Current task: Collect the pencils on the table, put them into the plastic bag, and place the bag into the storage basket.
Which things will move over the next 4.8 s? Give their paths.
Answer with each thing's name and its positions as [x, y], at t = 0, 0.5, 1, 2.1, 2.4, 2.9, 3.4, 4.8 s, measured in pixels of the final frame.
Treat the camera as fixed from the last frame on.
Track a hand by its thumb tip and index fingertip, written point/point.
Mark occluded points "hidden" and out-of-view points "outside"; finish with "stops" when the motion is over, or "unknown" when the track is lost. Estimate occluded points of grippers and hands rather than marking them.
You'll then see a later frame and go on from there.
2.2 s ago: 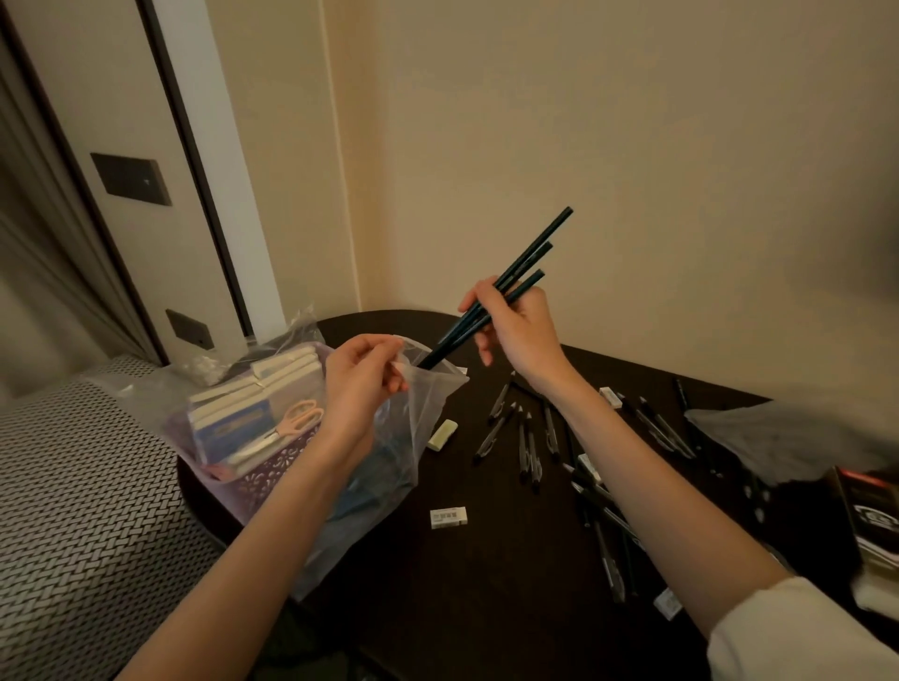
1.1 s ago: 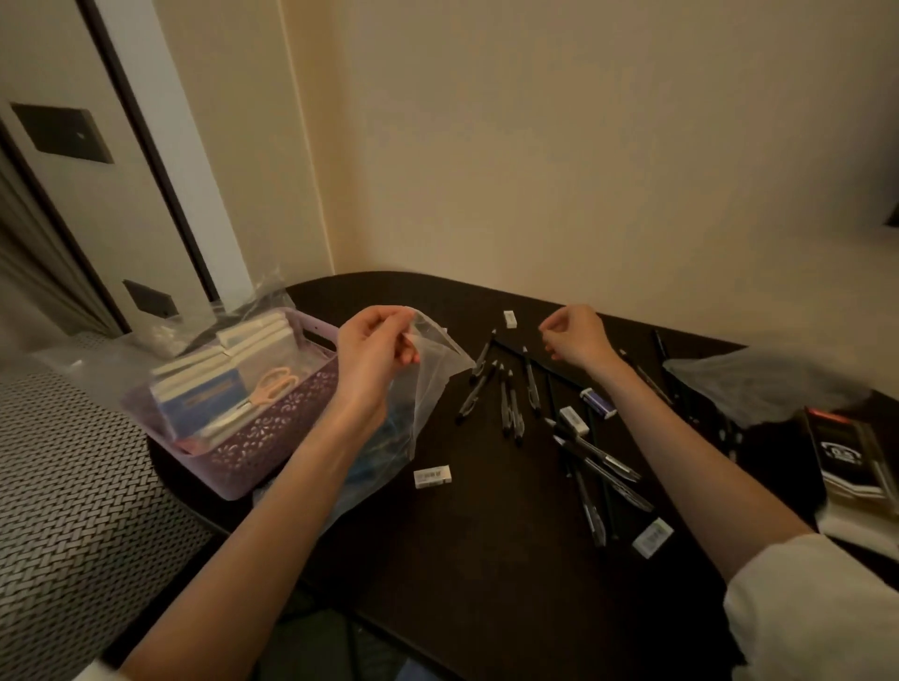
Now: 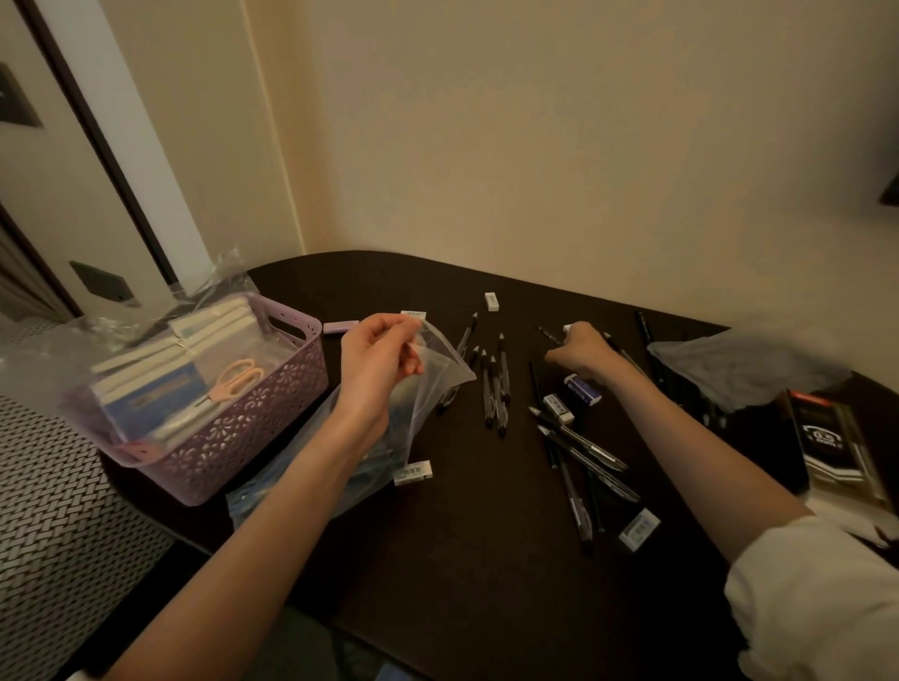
translucent plastic bag: [379, 428] [371, 431] [373, 433] [354, 429] [354, 431] [368, 476] [385, 490] [394, 480]
pair of dark green pencils: [572, 352] [548, 347] [548, 284] hidden hidden hidden hidden hidden
dark green pencil: [593, 491] [593, 491] [593, 491] [593, 491] [593, 491] [593, 491] [593, 491] [609, 457]
left hand: [410, 323]/[422, 320] [401, 319]/[409, 317] [396, 317]/[405, 313] [363, 294]/[376, 290] [367, 298]/[378, 296] [468, 364]/[480, 359] [484, 384]/[492, 379] [473, 377]/[485, 375]
right hand: [551, 356]/[561, 348] [517, 344]/[529, 348] [525, 249]/[531, 268] [404, 320]/[401, 330] [426, 307]/[420, 317] [606, 435]/[602, 428] [584, 458]/[587, 435] [583, 416]/[591, 416]

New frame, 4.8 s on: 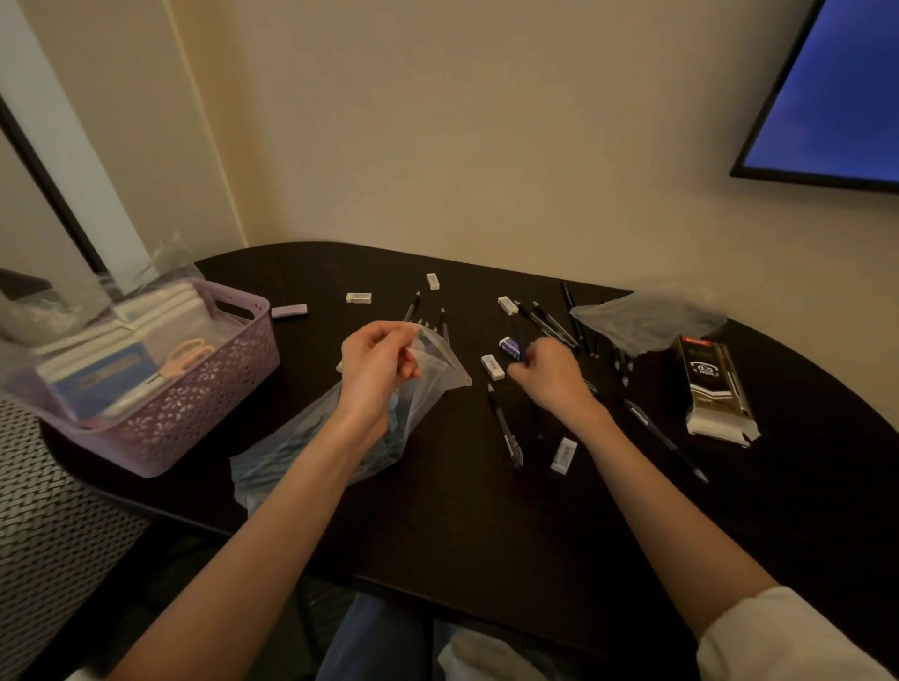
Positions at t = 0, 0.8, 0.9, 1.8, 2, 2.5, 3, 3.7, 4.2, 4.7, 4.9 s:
translucent plastic bag: [344, 424] [359, 399] [354, 395] [387, 394] [407, 391] stops
dark green pencil: [534, 396] [440, 307] [431, 313] hidden hidden hidden hidden hidden hidden hidden hidden
crumpled translucent plastic bag: [649, 319] [649, 319] [649, 319] [649, 319] [649, 319] [663, 308] [665, 312] [676, 302] [681, 314] stops
left hand: [409, 329]/[420, 328] [375, 284]/[386, 283] [366, 275]/[379, 276] [423, 289]/[432, 288] [432, 277]/[439, 276] [425, 273]/[433, 273] [422, 271]/[429, 271] [427, 271]/[434, 272] stops
right hand: [512, 365]/[519, 365] [448, 287]/[436, 300] [437, 291]/[427, 300] [578, 339]/[580, 323] [581, 323]/[573, 305] [590, 314]/[594, 305] [580, 323]/[594, 314] [605, 265]/[634, 255] [564, 314]/[586, 314] [574, 328]/[577, 330] [582, 330]/[590, 334]

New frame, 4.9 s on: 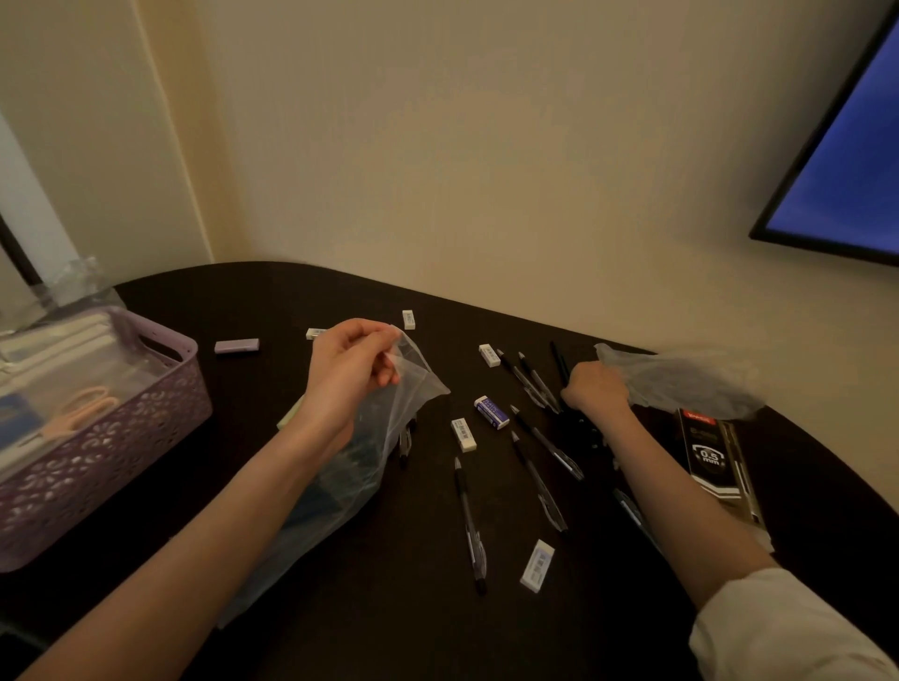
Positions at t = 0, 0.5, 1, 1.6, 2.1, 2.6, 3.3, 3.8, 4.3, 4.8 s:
translucent plastic bag: [344, 473] [344, 472] [341, 473] [341, 473] [335, 490] [337, 497] [339, 499] [275, 479] [225, 453] [215, 445]
bunch of dark green pencils: [565, 374] [566, 375] [550, 381] [544, 397] [564, 437] [606, 364] [518, 411] [384, 342] hidden hidden
left hand: [393, 331]/[403, 329] [394, 333]/[404, 332] [394, 333]/[404, 332] [392, 336]/[403, 334] [430, 373]/[440, 372] [432, 383]/[442, 383] [412, 367]/[423, 366] [311, 292]/[326, 295] [211, 256]/[219, 264] [177, 246]/[184, 246]
right hand: [571, 391]/[579, 397] [564, 395]/[584, 389] [556, 397]/[565, 391] [551, 412]/[564, 407] [551, 444]/[571, 442] [571, 380]/[579, 377] [452, 412]/[444, 399] [355, 347]/[348, 339] [317, 282]/[310, 271] [233, 403]/[267, 366]

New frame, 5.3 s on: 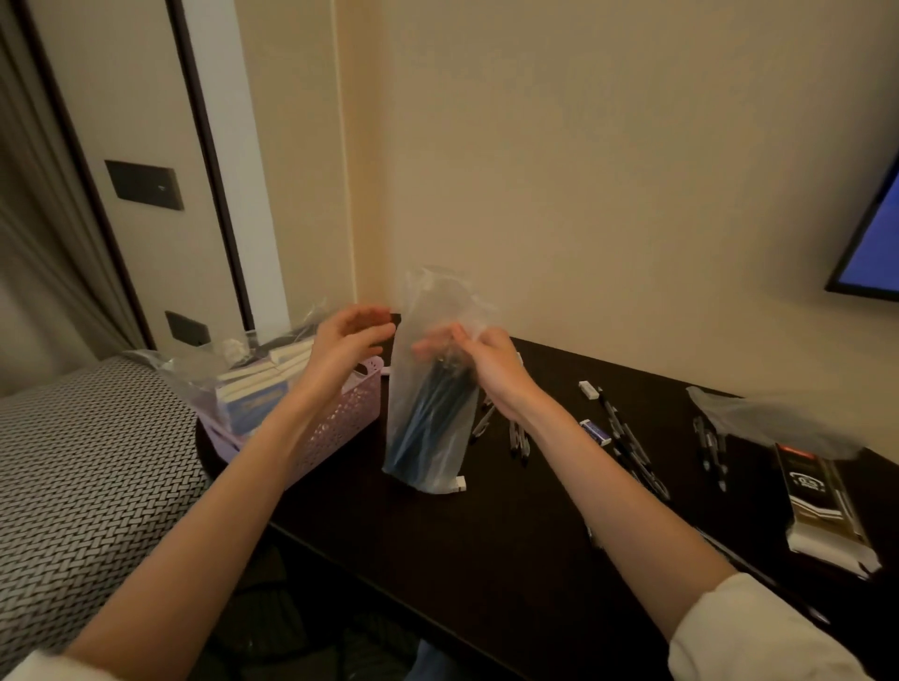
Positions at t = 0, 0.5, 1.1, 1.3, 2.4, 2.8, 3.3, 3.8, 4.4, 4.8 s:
translucent plastic bag: [433, 386] [519, 400] [508, 403] [512, 404] [527, 402] [521, 403] [518, 401] [530, 411] [534, 423] [543, 419]
left hand: [393, 326]/[393, 315] [510, 431]/[519, 402] [519, 435]/[515, 401] [515, 416]/[514, 392] [512, 385]/[517, 365] [503, 376]/[503, 362] [489, 350]/[497, 357] [505, 358]/[509, 370] [502, 354]/[497, 322] [510, 340]/[540, 343]
right hand: [455, 328]/[429, 345] [515, 332]/[516, 353] [536, 419]/[545, 397] [545, 416]/[542, 400] [560, 424]/[565, 396] [550, 389]/[546, 381] [559, 368]/[550, 365] [576, 357]/[570, 369] [595, 360]/[596, 349] [601, 354]/[583, 350]

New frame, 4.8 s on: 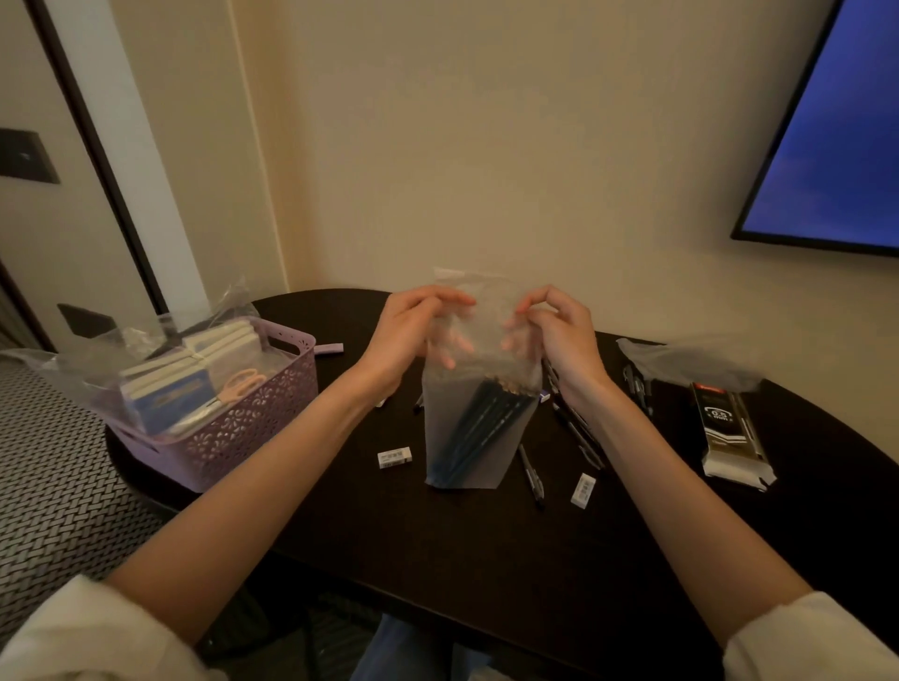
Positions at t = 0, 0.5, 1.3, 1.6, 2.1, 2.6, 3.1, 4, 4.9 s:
translucent plastic bag: [479, 382] [485, 394] [487, 395] [483, 400] [474, 406] [470, 405] [398, 367] [219, 346] [219, 378]
left hand: [441, 304]/[471, 305] [470, 333]/[456, 296] [463, 299]/[462, 308] [451, 302]/[445, 287] [450, 316]/[453, 327] [452, 337]/[454, 329] [374, 268]/[367, 275] [238, 280]/[236, 270] [231, 381]/[243, 336]
right hand: [531, 312]/[514, 310] [520, 336]/[521, 299] [535, 307]/[534, 298] [541, 308]/[530, 305] [516, 340]/[511, 335] [501, 346]/[499, 337] [433, 291]/[435, 292] [297, 299]/[301, 312] [294, 340]/[309, 342]

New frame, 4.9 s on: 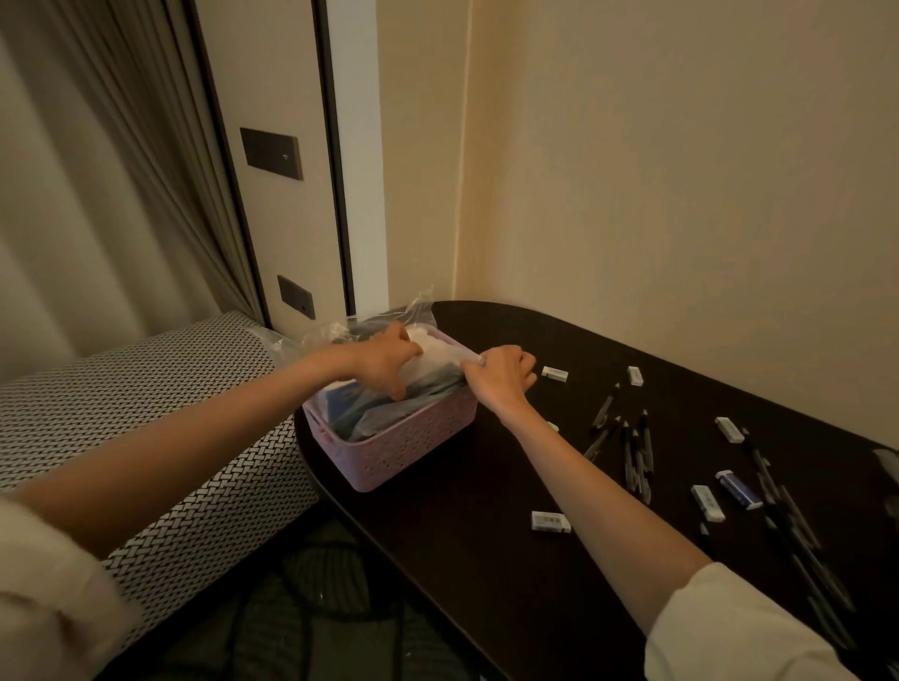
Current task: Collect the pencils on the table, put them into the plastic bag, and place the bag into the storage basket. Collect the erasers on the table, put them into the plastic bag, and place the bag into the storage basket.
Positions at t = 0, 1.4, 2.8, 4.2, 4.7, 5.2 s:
translucent plastic bag: [396, 386] [411, 401] [403, 394] stops
crumpled translucent plastic bag: [889, 468] [889, 468] [889, 468] [684, 543] [601, 590] [542, 578]
left hand: [406, 393]/[423, 348] [427, 399]/[438, 373] [696, 560]/[718, 549] [594, 491]/[615, 487] [521, 498]/[526, 480] outside/[613, 624]
right hand: [469, 364]/[480, 366] [482, 376]/[476, 377] outside [760, 544]/[795, 497] [699, 587]/[688, 581] [640, 582]/[609, 562]

